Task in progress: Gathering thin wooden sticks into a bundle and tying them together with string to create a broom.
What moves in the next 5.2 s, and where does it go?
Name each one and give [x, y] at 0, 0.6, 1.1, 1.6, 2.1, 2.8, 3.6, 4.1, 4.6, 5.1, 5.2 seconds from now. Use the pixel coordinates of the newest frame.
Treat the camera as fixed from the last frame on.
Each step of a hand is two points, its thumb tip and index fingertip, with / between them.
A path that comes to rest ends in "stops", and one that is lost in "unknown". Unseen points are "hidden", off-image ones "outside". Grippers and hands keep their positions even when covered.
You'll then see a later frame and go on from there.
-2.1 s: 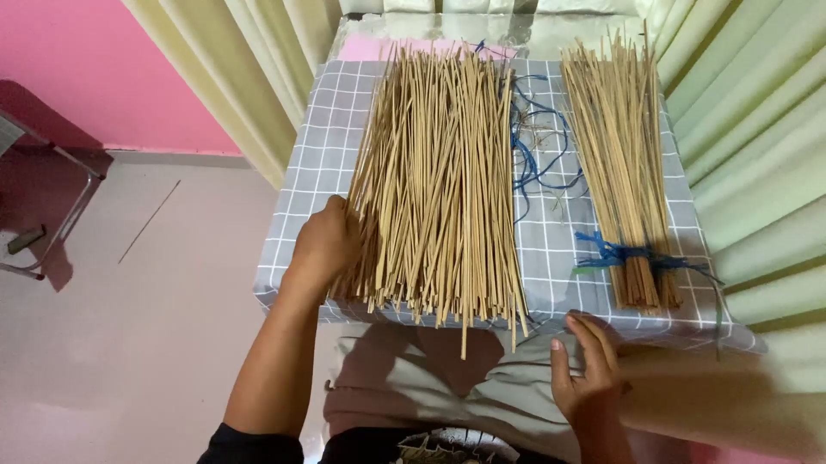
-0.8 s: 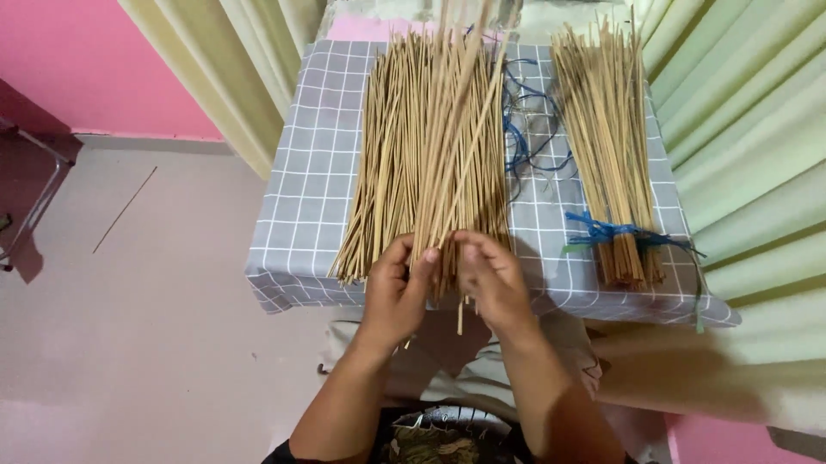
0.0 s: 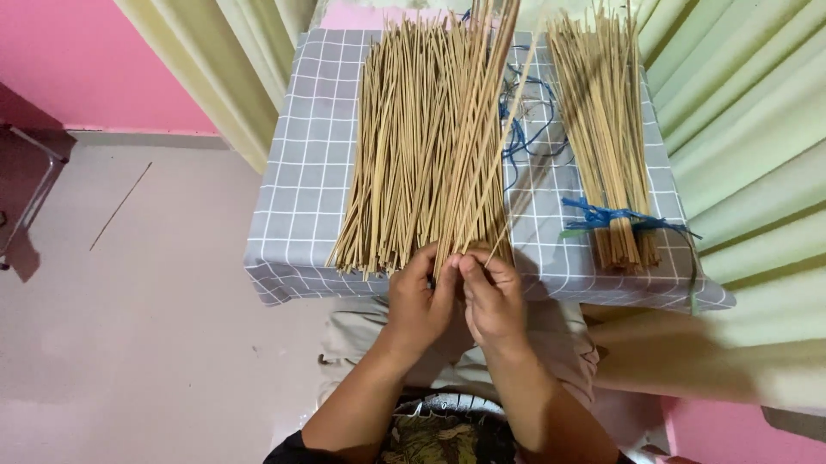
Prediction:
bundle of thin wooden sticks: [474, 142] [514, 150] [549, 161] [556, 165] [558, 169] [579, 176] [667, 240] [659, 132] [644, 126] [650, 145] [649, 145]
left hand: [454, 260]/[455, 246] [466, 271]/[461, 273] [478, 279]/[469, 281] [477, 281]/[470, 279] [474, 275]/[473, 288] [482, 278]/[481, 287] [478, 301]/[473, 267] [515, 263]/[480, 251] [465, 256]/[450, 236] [409, 226]/[394, 224] [403, 224]/[392, 222]
right hand: [463, 257]/[459, 252] [481, 251]/[474, 259] [487, 254]/[484, 261] [486, 255]/[486, 257] [517, 246]/[508, 241] [497, 251]/[499, 255] [622, 253]/[622, 237] [582, 168]/[574, 182] [568, 177]/[551, 196] [574, 186]/[554, 203] [574, 186]/[553, 203]

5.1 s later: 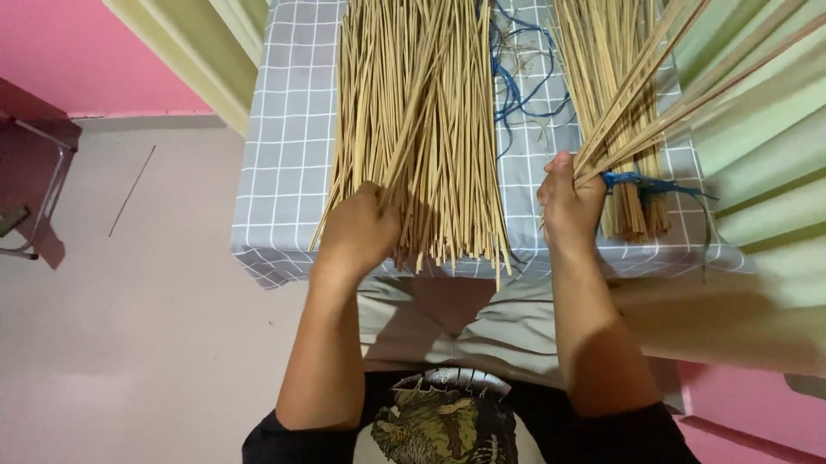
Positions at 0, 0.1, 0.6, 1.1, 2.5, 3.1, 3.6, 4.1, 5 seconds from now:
bundle of thin wooden sticks: [652, 101] [651, 101] [654, 100] [662, 92] [627, 121] [645, 147] [655, 168] [691, 116] [662, 115]
left hand: [391, 210]/[378, 208] [384, 208]/[375, 206] [362, 180]/[363, 198] [320, 163]/[318, 191] [466, 259]/[473, 285] [475, 261]/[478, 285] [487, 275]/[475, 277] [471, 271]/[457, 270] [440, 162]/[425, 169]
right hand: [569, 153]/[548, 174] [569, 153]/[547, 173] [568, 155]/[547, 174] [570, 153]/[549, 173] [505, 200]/[503, 201] [515, 208]/[519, 199] [530, 204]/[504, 221] [576, 162]/[574, 162] [553, 159]/[550, 172]

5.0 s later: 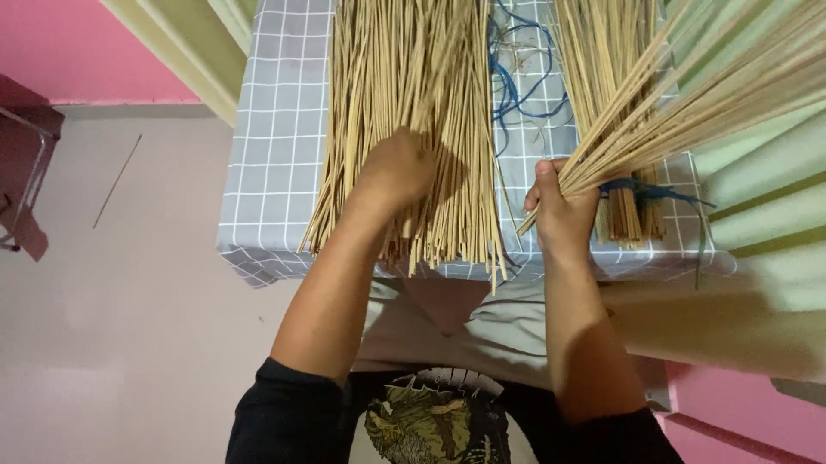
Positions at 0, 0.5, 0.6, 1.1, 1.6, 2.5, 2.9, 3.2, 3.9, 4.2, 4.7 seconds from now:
bundle of thin wooden sticks: [658, 116] [661, 103] [665, 102] [625, 131] [616, 160] [618, 144] [630, 173] [627, 173] [646, 174] [647, 178] [666, 222]
left hand: [430, 163]/[416, 168] [334, 173]/[328, 170] [322, 175]/[320, 173] [458, 252]/[463, 258] [455, 255]/[476, 272] [455, 259]/[457, 292] [448, 262]/[462, 295] [457, 263]/[466, 286] [474, 272]/[476, 285] [483, 284]/[465, 291] [501, 394]/[484, 248]
right hand: [546, 160]/[544, 172] [552, 157]/[541, 166] [558, 157]/[547, 164] [477, 223]/[480, 214] [483, 227]/[479, 236] [493, 228]/[478, 236] [475, 249]/[561, 187] [499, 234]/[493, 232] [491, 233]/[495, 219] [485, 240]/[471, 256] [529, 249]/[519, 241]

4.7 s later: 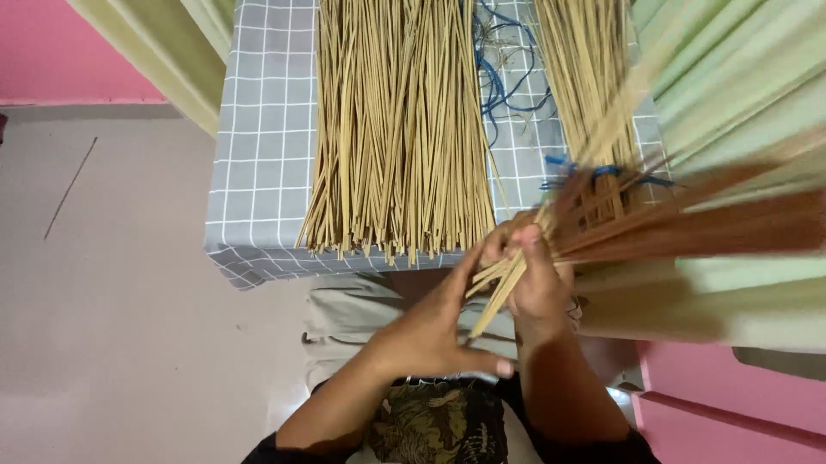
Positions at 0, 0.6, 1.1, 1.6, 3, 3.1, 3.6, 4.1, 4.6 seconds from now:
bundle of thin wooden sticks: [665, 206] [682, 214] [609, 129] [262, 146] [665, 112] [657, 90] [668, 85] [657, 88] [645, 114]
left hand: [506, 377]/[485, 236] [495, 374]/[484, 281] [503, 354]/[461, 218] [390, 214]/[402, 225] [439, 215]/[421, 169] [423, 180]/[403, 163] [378, 166]/[372, 171] [333, 146]/[330, 150] [473, 246]/[476, 250]
right hand: [533, 235]/[522, 228] [667, 222]/[643, 215] [482, 260]/[468, 269] [428, 297]/[437, 304] [536, 208]/[538, 223] [533, 153]/[527, 192] [538, 165]/[531, 194] [535, 165]/[529, 200] [488, 198]/[486, 188]

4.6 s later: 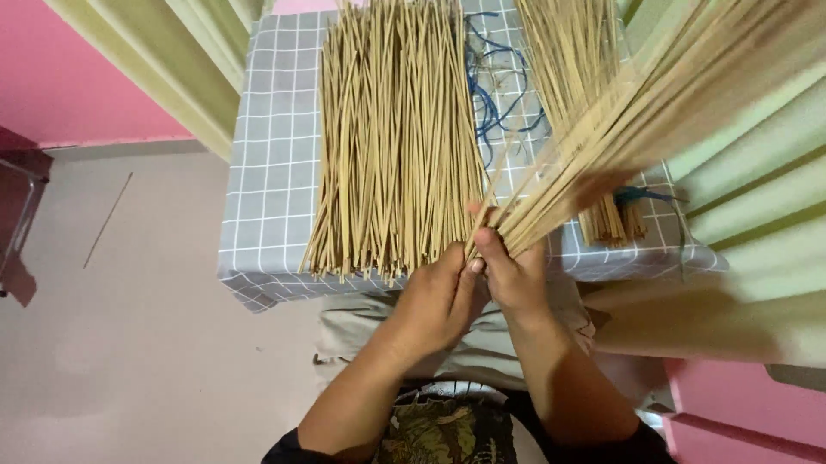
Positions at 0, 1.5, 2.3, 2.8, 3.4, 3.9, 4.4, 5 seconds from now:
bundle of thin wooden sticks: [626, 135] [662, 103] [255, 132] [252, 169] [243, 212] [250, 189] [229, 240] [271, 208]
left hand: [469, 266]/[474, 270] [479, 284]/[461, 269] [395, 181]/[408, 187] [370, 190]/[392, 230] [357, 225]/[385, 265] [413, 233]/[409, 252] [410, 270]/[405, 307] [437, 281]/[438, 289]
right hand: [482, 220]/[480, 210] [555, 150]/[559, 149] [453, 257]/[457, 257] [454, 270]/[449, 236] [464, 282]/[473, 239] [461, 279]/[464, 265] [434, 332]/[442, 320] [443, 336]/[457, 344]

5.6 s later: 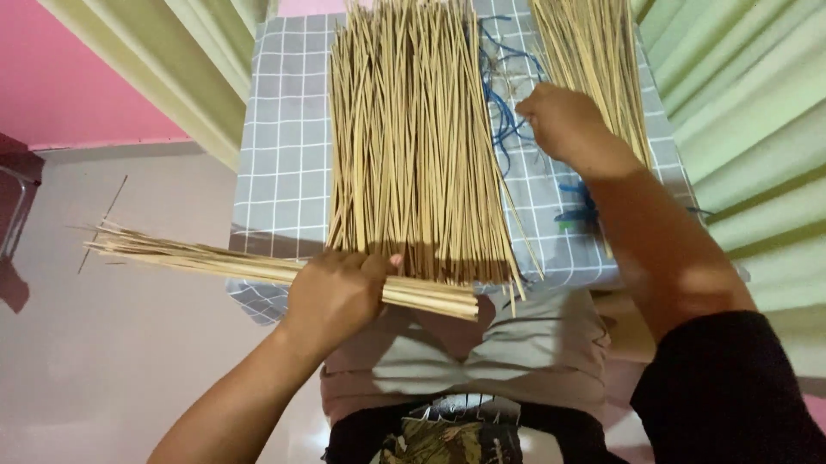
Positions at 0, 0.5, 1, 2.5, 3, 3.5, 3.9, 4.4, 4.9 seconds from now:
bundle of thin wooden sticks: [284, 272] [276, 256] [301, 215] [314, 231] [379, 201] [362, 219] [337, 218] [292, 199] [286, 236]
blue string: [527, 97] hidden hidden [412, 243] [472, 216] [442, 257] [428, 249] [415, 243] [452, 299]
left hand: [390, 259]/[373, 266] [375, 243]/[343, 244] [447, 202]/[358, 211] [399, 179]/[399, 171] [450, 167]/[437, 195] [439, 194]/[424, 216] [421, 192]/[410, 224] [400, 169]/[379, 201] [437, 234]/[412, 254]

